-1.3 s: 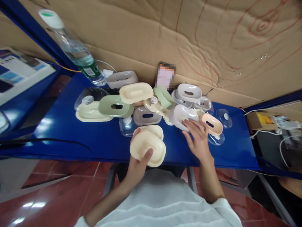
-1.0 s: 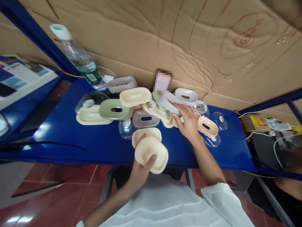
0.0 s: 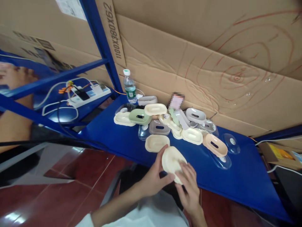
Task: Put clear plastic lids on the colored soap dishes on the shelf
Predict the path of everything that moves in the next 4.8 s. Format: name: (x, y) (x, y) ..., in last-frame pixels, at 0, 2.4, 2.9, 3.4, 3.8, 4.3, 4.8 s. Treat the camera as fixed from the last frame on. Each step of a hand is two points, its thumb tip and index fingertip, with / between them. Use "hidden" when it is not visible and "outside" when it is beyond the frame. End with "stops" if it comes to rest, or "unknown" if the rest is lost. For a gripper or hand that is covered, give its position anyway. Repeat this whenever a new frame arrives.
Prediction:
cream soap dish base: (174, 164) (188, 154) stops
left hand: (173, 174)/(167, 146) (150, 167)/(151, 156) (149, 167)/(149, 157) (147, 169)/(152, 158) (148, 167)/(150, 158) stops

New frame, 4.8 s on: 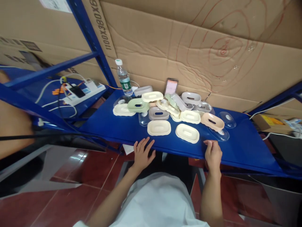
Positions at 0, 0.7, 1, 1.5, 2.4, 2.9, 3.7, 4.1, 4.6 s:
gray slotted soap dish: (159, 113) (159, 113) (159, 113) (159, 113) (158, 115) (157, 125) (158, 132) stops
clear plastic lid: (144, 118) (144, 118) (144, 118) (144, 118) (144, 118) (144, 118) (141, 121) (157, 127) (159, 129)
left hand: (153, 149)/(154, 141) (152, 149)/(154, 140) (153, 148)/(154, 140) (153, 149)/(154, 140) (152, 149)/(154, 141) (150, 146)/(150, 138) (142, 128)/(139, 118) (150, 136)/(151, 125) (154, 140)/(154, 128)
right hand: (210, 141)/(205, 142) (208, 141)/(206, 139) (208, 140)/(206, 139) (212, 144)/(206, 139) (164, 118)/(162, 117) (167, 130)/(159, 128) (164, 138)/(166, 124) (163, 140)/(167, 124) (163, 140)/(164, 129)

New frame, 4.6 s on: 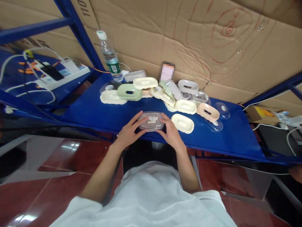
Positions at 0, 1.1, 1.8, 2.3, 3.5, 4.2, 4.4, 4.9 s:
gray slotted soap dish: (151, 122) (240, 134) (235, 135) stops
clear plastic lid: (152, 119) (241, 132) (236, 134) stops
green slotted soap dish: (129, 92) (129, 92) (129, 92) (129, 92) (167, 118) (168, 123) stops
left hand: (146, 131)/(147, 118) (140, 131)/(145, 126) (140, 131)/(144, 127) (140, 131)/(144, 127) (167, 128)/(169, 120) (162, 131)/(165, 124) (161, 121)/(164, 113) (163, 101)/(166, 94)
right hand: (156, 130)/(158, 119) (234, 137)/(249, 138) (221, 144)/(211, 145) (219, 142)/(210, 148) (177, 132)/(183, 118) (173, 133)/(171, 127) stops

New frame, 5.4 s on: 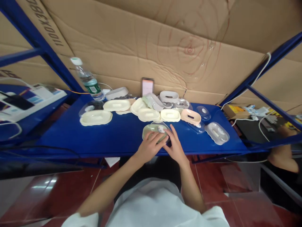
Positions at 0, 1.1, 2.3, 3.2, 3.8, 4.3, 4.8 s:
green slotted soap dish: (154, 133) (149, 136) (149, 137) (149, 139) stops
clear plastic lid: (158, 130) (152, 132) (151, 135) (150, 138) stops
left hand: (163, 142)/(170, 138) (148, 145)/(146, 137) (145, 145)/(146, 134) (146, 148)/(143, 137) (146, 148)/(145, 132) (147, 149)/(147, 134) (147, 149)/(148, 133)
right hand: (162, 143)/(165, 128) (160, 145)/(157, 134) (160, 146)/(157, 135) (153, 153)/(150, 136) (153, 151)/(150, 137) (156, 152)/(152, 137) (156, 151)/(154, 136)

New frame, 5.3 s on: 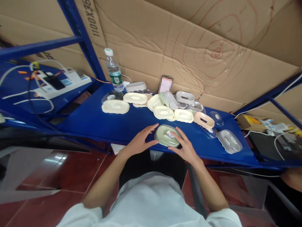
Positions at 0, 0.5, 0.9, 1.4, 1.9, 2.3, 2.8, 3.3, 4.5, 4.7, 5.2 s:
green slotted soap dish: (168, 136) (232, 114) (228, 120) stops
clear plastic lid: (169, 134) (234, 113) (229, 118) stops
peach slotted soap dish: (204, 120) (204, 120) (204, 120) (204, 121) (202, 128) (184, 132) (162, 136) (160, 136) (165, 140) stops
clear plastic lid: (209, 131) (209, 131) (209, 131) (209, 131) (209, 131) (209, 131) (209, 131) (209, 131) (169, 139) stops
cream soap dish base: (164, 112) (164, 112) (164, 112) (164, 112) (164, 113) (161, 132) (160, 145) hidden hidden hidden hidden
left hand: (158, 142)/(158, 126) (157, 138)/(158, 133) (157, 138)/(159, 134) (157, 138)/(158, 134) (161, 122)/(160, 113) (153, 137)/(157, 131) (152, 147)/(155, 134) (152, 146)/(154, 138) (159, 148)/(158, 130) (159, 148)/(158, 129) (157, 147)/(159, 132)
right hand: (170, 148)/(171, 133) (231, 116)/(237, 115) (227, 118)/(233, 116) (202, 132)/(204, 124) (201, 137)/(201, 132) (185, 143)/(184, 136) (164, 150)/(161, 141) (183, 139)/(184, 128) (167, 150)/(162, 140) stops

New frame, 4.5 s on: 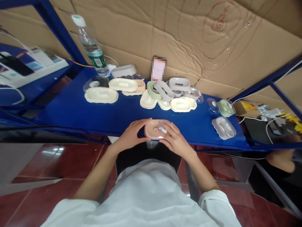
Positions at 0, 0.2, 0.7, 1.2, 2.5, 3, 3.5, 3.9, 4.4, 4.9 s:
peach slotted soap dish: (157, 130) (157, 129) (157, 128) (157, 130) (216, 105) (210, 99) (215, 97) (211, 100) stops
clear plastic lid: (160, 129) (161, 129) (160, 127) (164, 129) (219, 103) (213, 97) (217, 96) (212, 98) stops
clear plastic lid: (212, 105) (212, 105) (212, 105) (212, 105) (212, 105) (212, 105) (212, 105) (212, 105) (196, 117) (192, 118)
left hand: (152, 137)/(151, 119) (152, 138)/(151, 118) (151, 137)/(153, 122) (153, 137)/(152, 122) (153, 136)/(156, 122) (154, 136)/(156, 128) (153, 135)/(155, 128) (153, 135)/(155, 128) (153, 135)/(156, 128) (148, 119)/(146, 113)
right hand: (161, 139)/(156, 129) (161, 139)/(156, 128) (160, 139)/(156, 128) (159, 140)/(157, 127) (216, 109)/(223, 104) (206, 103)/(215, 97) (214, 97)/(220, 98) (208, 104)/(217, 101) (192, 124)/(192, 120) (186, 127)/(185, 122)

